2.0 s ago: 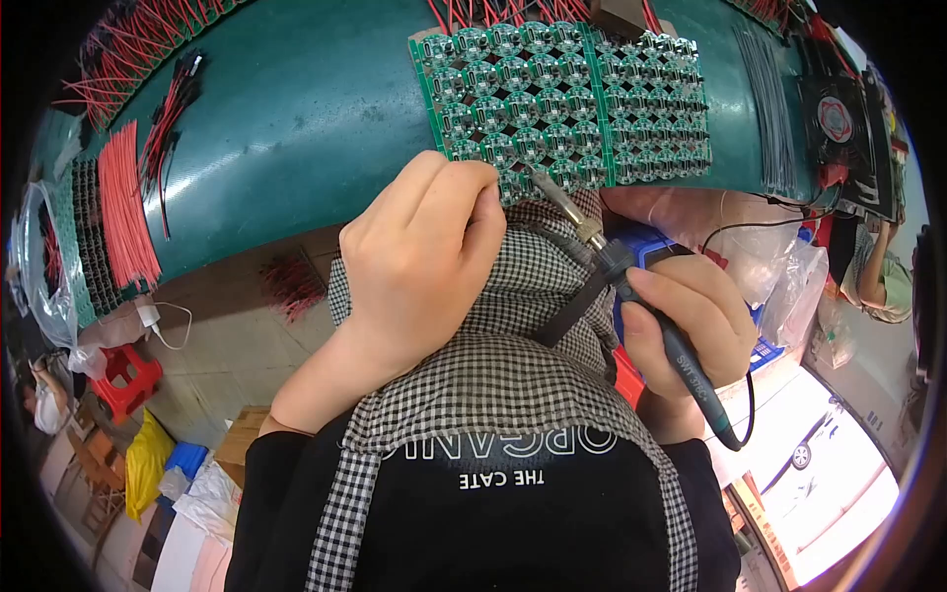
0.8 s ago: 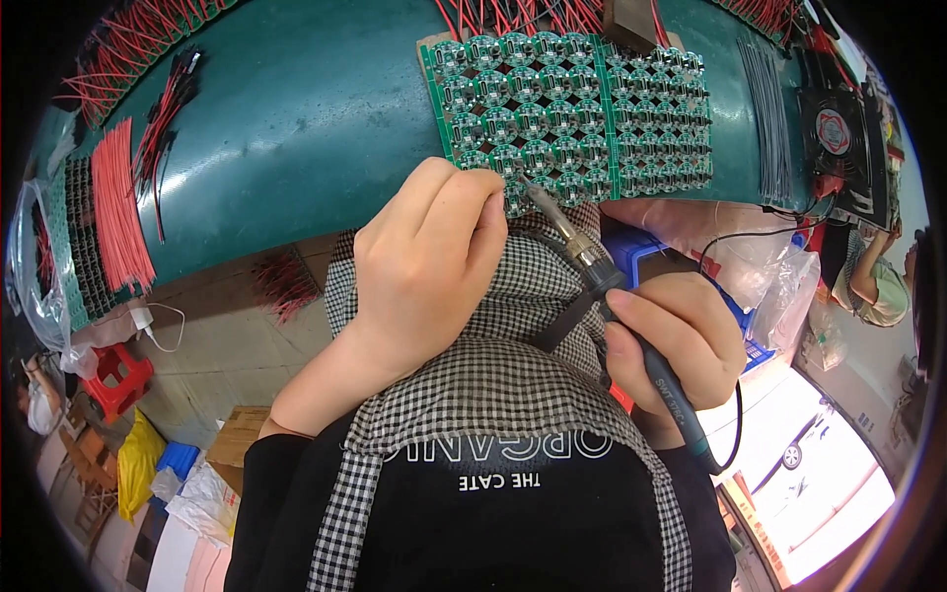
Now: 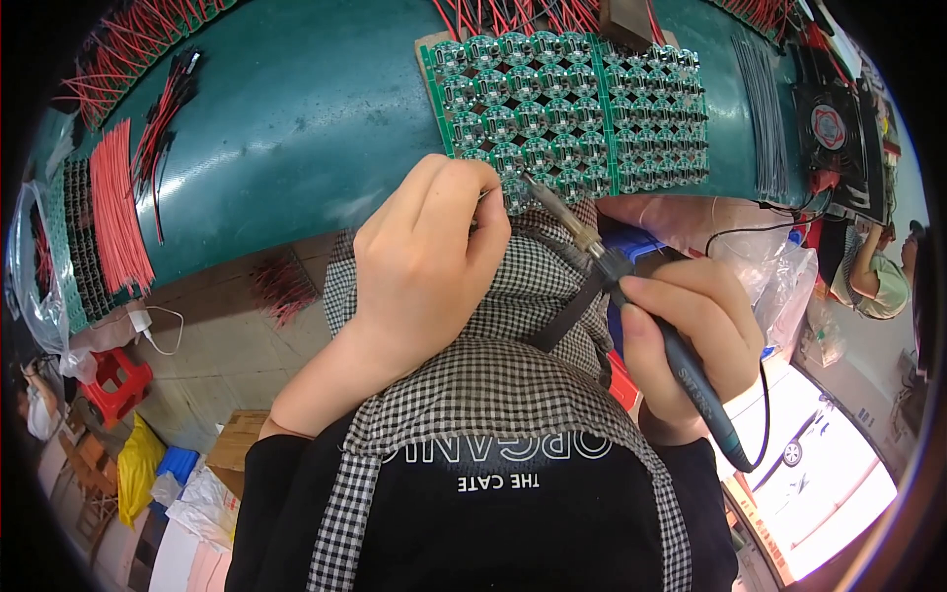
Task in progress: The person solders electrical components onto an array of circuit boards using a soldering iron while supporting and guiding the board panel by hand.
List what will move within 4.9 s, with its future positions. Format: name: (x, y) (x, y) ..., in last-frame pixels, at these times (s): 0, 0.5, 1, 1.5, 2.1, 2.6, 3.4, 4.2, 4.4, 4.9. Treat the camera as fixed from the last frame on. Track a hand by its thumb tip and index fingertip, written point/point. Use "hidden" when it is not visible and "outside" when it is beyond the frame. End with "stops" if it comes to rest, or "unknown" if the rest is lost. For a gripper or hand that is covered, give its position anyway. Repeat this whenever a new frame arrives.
soldering iron: (629, 293) (622, 286) (646, 263) (621, 251) (634, 265) (624, 250) (628, 241) (621, 223) stops
thin solder wire: (494, 186) (514, 176) (501, 145) (510, 144) (499, 150) (507, 146) (504, 149) (495, 119) (497, 115) (482, 123)
left hand: (489, 197)/(483, 186) (494, 196)/(493, 188) (477, 161)/(478, 144) (488, 167)/(489, 151) (474, 170)/(475, 158) (479, 170)/(483, 153) (467, 180)/(474, 162) (463, 138)/(474, 127) (469, 134)/(477, 124) (462, 142)/(463, 127)
right hand: (623, 306)/(635, 288) (615, 297)/(634, 289) (635, 291)/(661, 257) (607, 297)/(624, 253) (631, 291)/(651, 256) (625, 294)/(635, 249) (621, 272)/(634, 231) (618, 270)/(628, 223) (596, 267)/(611, 221) (622, 266)/(631, 220)

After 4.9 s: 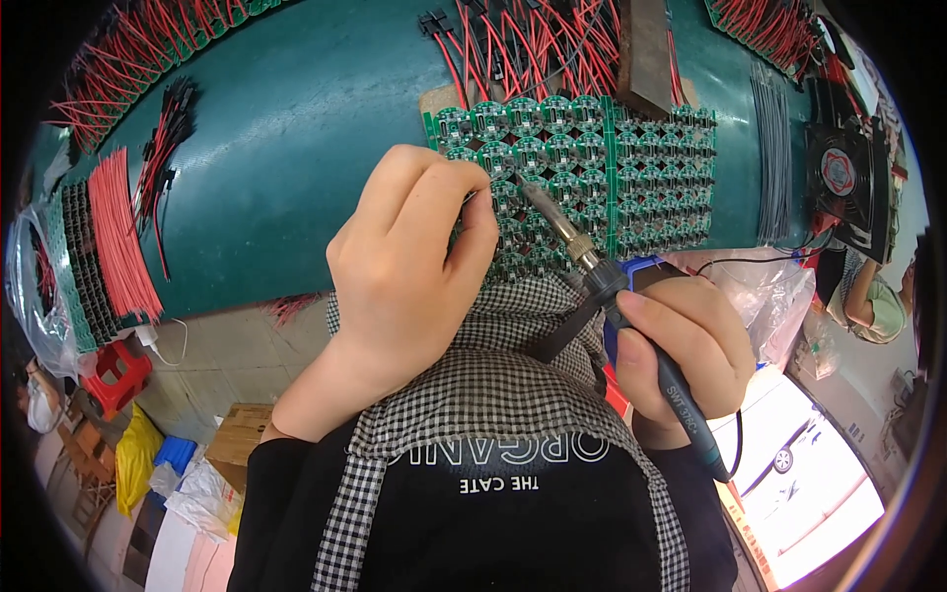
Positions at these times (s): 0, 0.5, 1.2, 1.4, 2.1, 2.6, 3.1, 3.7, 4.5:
soldering iron: (618, 300) (628, 289) (652, 283) (640, 268) (610, 268) (622, 292) (610, 275) (613, 289) (609, 282)
thin solder wire: (493, 181) (505, 173) (489, 163) (497, 149) (492, 151) (479, 160) (491, 151) stops
left hand: (472, 197)/(474, 188) (482, 196)/(481, 189) (461, 183)/(461, 172) (464, 170)/(471, 161) (465, 166)/(468, 161) (458, 177)/(456, 171) (467, 173)/(466, 167) (462, 180)/(458, 170) (463, 184)/(464, 174)
right hand: (615, 338)/(629, 297) (628, 311)/(644, 281) (654, 311)/(672, 277) (638, 291)/(654, 255) (606, 317)/(623, 267) (616, 313)/(639, 278) (610, 315)/(626, 270) (603, 320)/(622, 290) (618, 314)/(632, 283)

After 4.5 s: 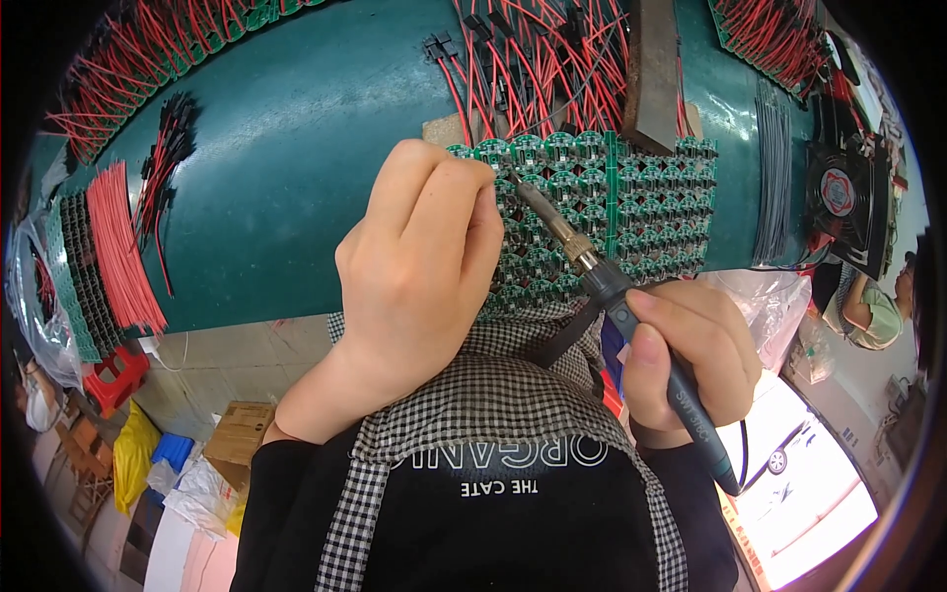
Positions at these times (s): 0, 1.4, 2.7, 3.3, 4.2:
soldering iron: (617, 299) (588, 307) (654, 288) (648, 279) (639, 292)
thin solder wire: (500, 170) (509, 163) (546, 164) (551, 154) hidden
left hand: (475, 197)/(478, 188) (479, 184)/(483, 177) (518, 183)/(523, 172) (528, 173)/(532, 167) unknown
right hand: (624, 330)/(639, 301) (577, 324)/(588, 309) (645, 327)/(662, 292) (628, 313)/(658, 280) (625, 311)/(645, 290)

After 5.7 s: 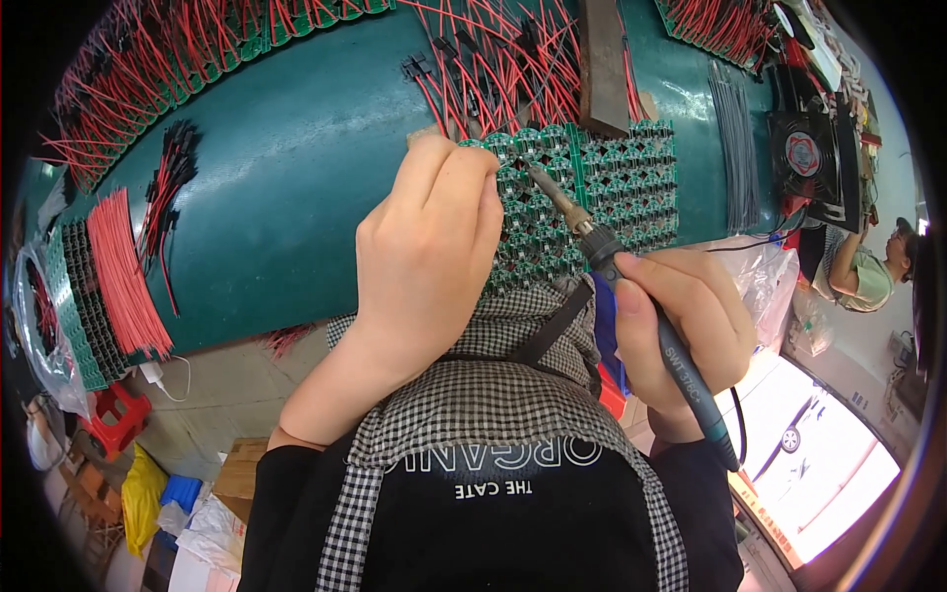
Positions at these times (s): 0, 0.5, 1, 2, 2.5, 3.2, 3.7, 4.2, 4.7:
soldering iron: (616, 268) (611, 254) (646, 317) (629, 297) (627, 308) (590, 309) (590, 302) (559, 317) (734, 261)
thin solder wire: (506, 161) (509, 158) (514, 211) (517, 207) (505, 200) (504, 197) (500, 193) (477, 203) hidden
left hand: (486, 187)/(484, 174) (490, 176)/(488, 166) (478, 232)/(485, 224) (491, 233)/(497, 221) (482, 223)/(484, 212) (486, 219)/(489, 204) (477, 218)/(482, 209) (455, 221)/(455, 209) (417, 163)/(414, 148)
right hand: (613, 277)/(628, 255) (606, 267)/(622, 245) (659, 339)/(667, 318) (632, 324)/(639, 295) (627, 329)/(639, 306) (586, 324)/(597, 306) (587, 320)/(599, 300) (552, 327)/(556, 317) (748, 301)/(737, 242)

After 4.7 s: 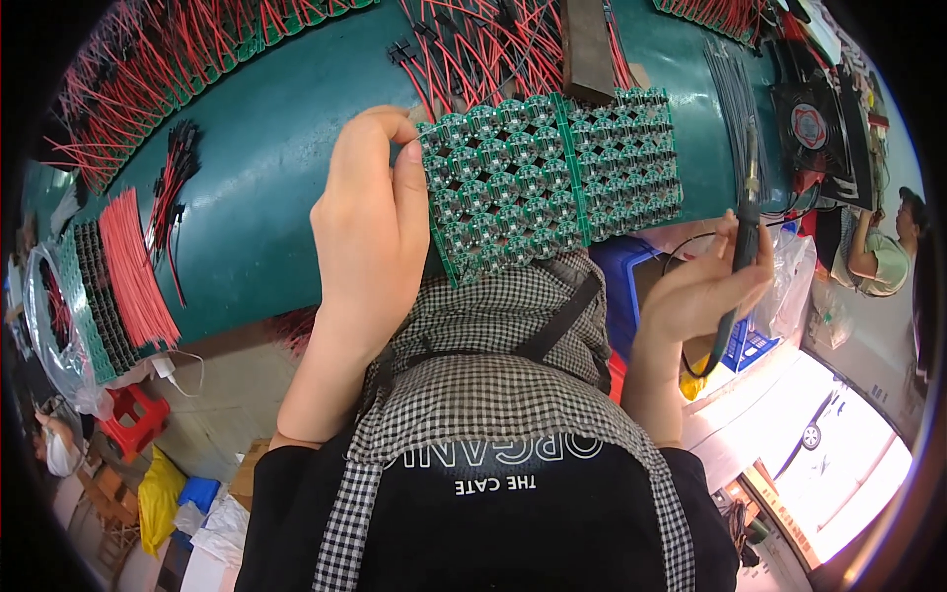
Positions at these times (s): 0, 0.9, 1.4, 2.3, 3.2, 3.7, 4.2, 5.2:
soldering iron: (746, 237) (724, 164) (759, 171) (659, 284) (642, 313) (609, 323) (645, 297) (654, 325)
green circuit board panel: (547, 179) (552, 173) (571, 170) stops
thin solder wire: hidden hidden hidden (535, 213) (528, 213) (531, 208) (532, 212) (545, 237)
left hand: (408, 146)/(404, 132) (409, 148)/(406, 141) (424, 183)/(417, 179) (503, 232)/(514, 226) (503, 232)/(511, 220) (507, 228)/(517, 218) (507, 226)/(515, 221) (514, 250)/(529, 244)
right hand: (763, 277)/(747, 217) (757, 169)/(727, 136) (784, 178)/(768, 149) (645, 307)/(668, 277) (632, 327)/(653, 299) (596, 338)/(611, 323) (641, 335)/(655, 296) (647, 334)/(663, 315)

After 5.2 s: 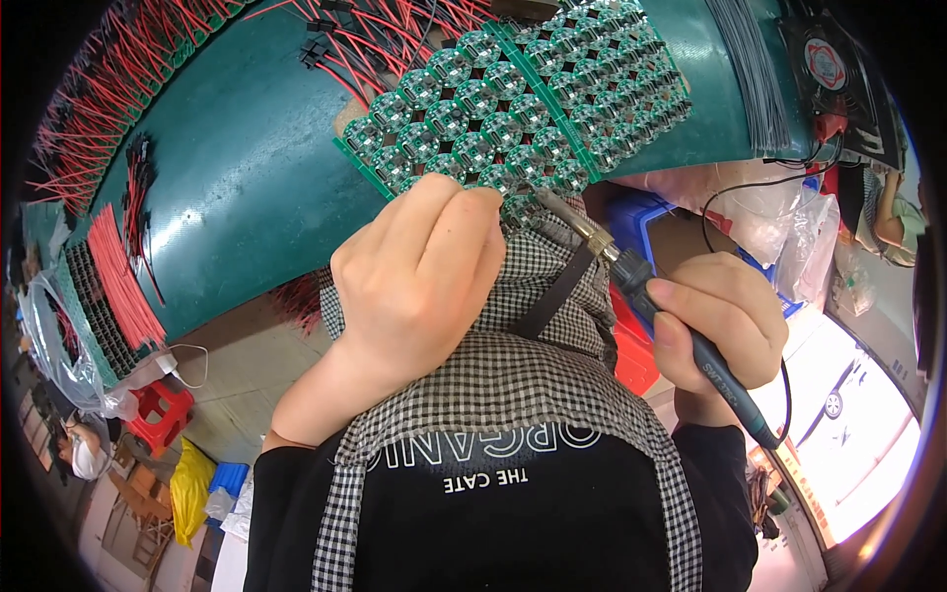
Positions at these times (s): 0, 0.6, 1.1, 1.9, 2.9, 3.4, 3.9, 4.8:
soldering iron: (648, 296) (638, 281) (654, 270) (636, 297) (603, 314) (645, 278) (656, 324) (645, 309)
thin solder wire: (509, 194) (509, 184) (509, 192) (502, 194) (505, 187) (497, 198) (503, 205) (524, 217)
left hand: (476, 211)/(487, 203) (478, 205)/(485, 204) (479, 211)/(485, 202) (474, 209)/(480, 200) (479, 214)/(487, 199) (475, 214)/(478, 202) (474, 222)/(480, 214) (501, 225)/(504, 224)
right hand: (640, 307)/(657, 283) (635, 313)/(650, 278) (651, 285)/(668, 262) (632, 311)/(646, 290) (596, 333)/(608, 317) (640, 296)/(653, 269) (646, 351)/(669, 322) (634, 324)/(652, 307)

